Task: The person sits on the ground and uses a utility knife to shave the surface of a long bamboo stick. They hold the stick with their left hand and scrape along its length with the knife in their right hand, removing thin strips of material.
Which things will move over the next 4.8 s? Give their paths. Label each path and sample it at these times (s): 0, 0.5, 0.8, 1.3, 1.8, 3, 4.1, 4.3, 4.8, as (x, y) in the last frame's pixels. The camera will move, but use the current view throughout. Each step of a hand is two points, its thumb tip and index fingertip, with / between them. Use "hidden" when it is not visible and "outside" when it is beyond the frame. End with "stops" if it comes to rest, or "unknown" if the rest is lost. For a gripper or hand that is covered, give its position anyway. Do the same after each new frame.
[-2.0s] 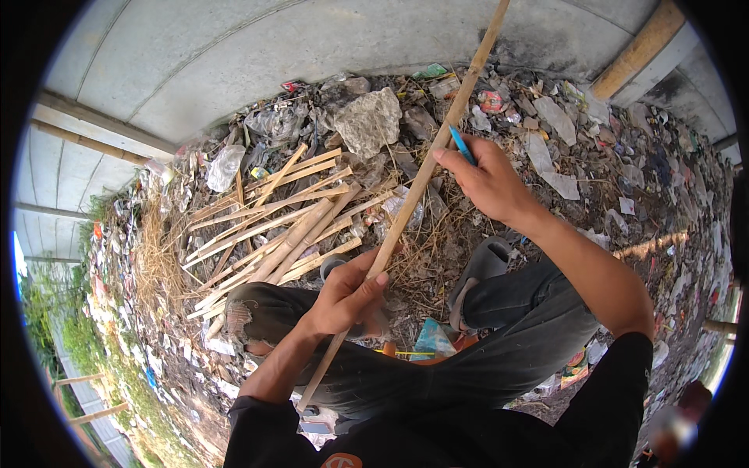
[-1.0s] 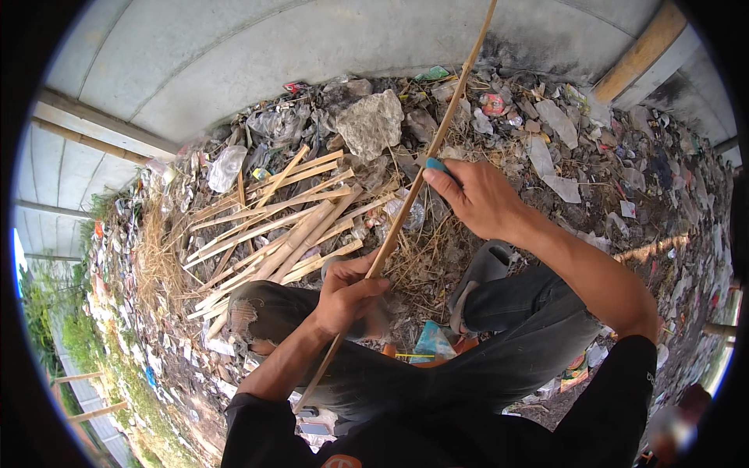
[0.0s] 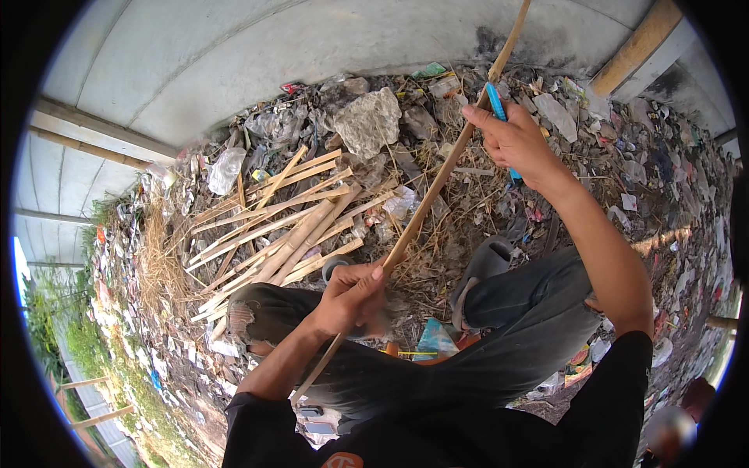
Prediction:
long bamboo stick: (429, 198) (419, 204) (434, 209) (403, 203) (388, 197) (424, 187) (440, 193) (432, 194) (434, 188)
blue utility knife: (500, 111) (453, 159) (493, 118) (411, 238) (399, 238) hidden (534, 90) (550, 107) (496, 129)
left hand: (379, 270)/(402, 267) (385, 260)/(412, 249) (388, 275)/(414, 254) (376, 267)/(389, 238) (367, 256)/(383, 230) (368, 282)/(385, 259) (374, 286)/(393, 266) (370, 281)/(395, 266) (368, 279)/(393, 260)
right hand: (469, 108)/(475, 127) (423, 167)/(434, 183) (463, 121)/(466, 148) (403, 231)/(430, 228) (390, 245)/(415, 233) (449, 133)/(464, 152) (502, 85)/(502, 94) (511, 81)/(511, 91) (453, 137)/(459, 137)

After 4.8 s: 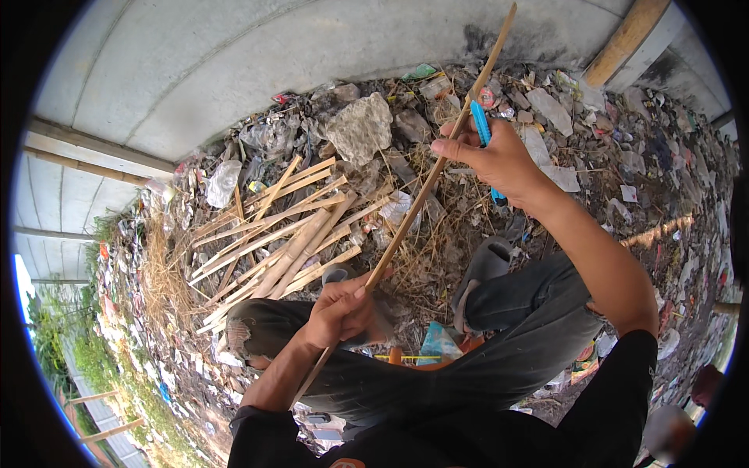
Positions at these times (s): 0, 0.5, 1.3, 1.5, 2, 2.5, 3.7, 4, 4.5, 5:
long bamboo stick: (423, 195) (424, 198) (426, 195) (424, 197) (418, 197) (407, 204) (391, 198) (392, 200) (383, 207) (389, 200)
blue utility knife: (483, 131) (495, 107) (504, 106) (512, 96) (467, 140) (462, 127) (397, 212) (389, 226) (410, 163) (394, 210)
left hand: (361, 290)/(387, 269) (372, 295)/(383, 262) (372, 296)/(383, 264) (370, 298)/(383, 268) (368, 302)/(379, 275) (366, 293)/(376, 263) (368, 275)/(373, 239) stops
right hand: (439, 142)/(446, 142) (488, 118)/(488, 113) (491, 107)/(502, 114) (496, 97)/(504, 103) (460, 135)/(472, 139) (446, 138)/(455, 139) (398, 214)/(412, 206) (394, 222)/(406, 211) (401, 189)/(413, 181) (396, 217)/(408, 206)

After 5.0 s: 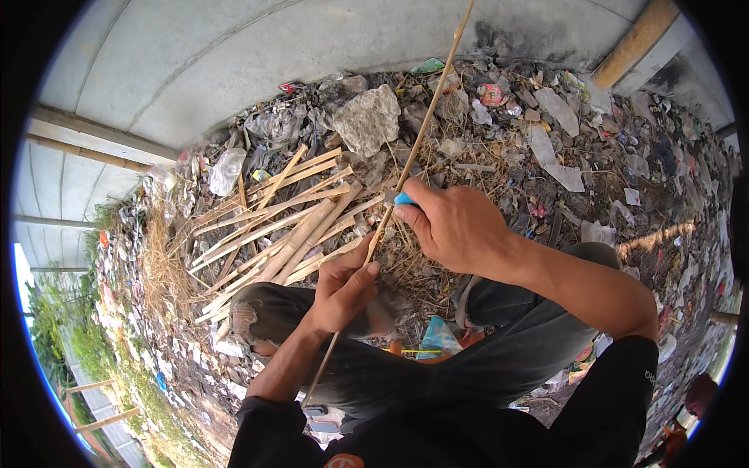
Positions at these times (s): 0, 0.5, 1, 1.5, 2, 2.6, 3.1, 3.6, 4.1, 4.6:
long bamboo stick: (398, 191) (393, 190) (392, 193) (369, 191) (389, 189) (409, 191) (428, 170) (415, 169) (413, 166) (442, 167)
blue utility knife: (404, 200) (398, 206) (412, 215) (408, 301) (427, 194) (443, 172) (457, 142) (415, 189) (406, 204) (513, 115)
left hand: (375, 267)/(380, 232) (372, 267)/(376, 230) (383, 263)/(375, 223) (357, 239)/(359, 218) (358, 253)/(379, 231) (372, 259)/(402, 254) (384, 281)/(386, 243) (379, 276)/(380, 238) (379, 275)/(377, 235) (384, 293)/(390, 254)
right hand: (406, 207)/(417, 196) (398, 216)/(413, 210) (385, 242)/(419, 234) (413, 305)/(416, 296) (392, 208)/(420, 212) (407, 174)/(422, 190) (447, 143)/(465, 154) (411, 196)/(432, 200) (401, 213)/(423, 212) (482, 85)/(470, 97)

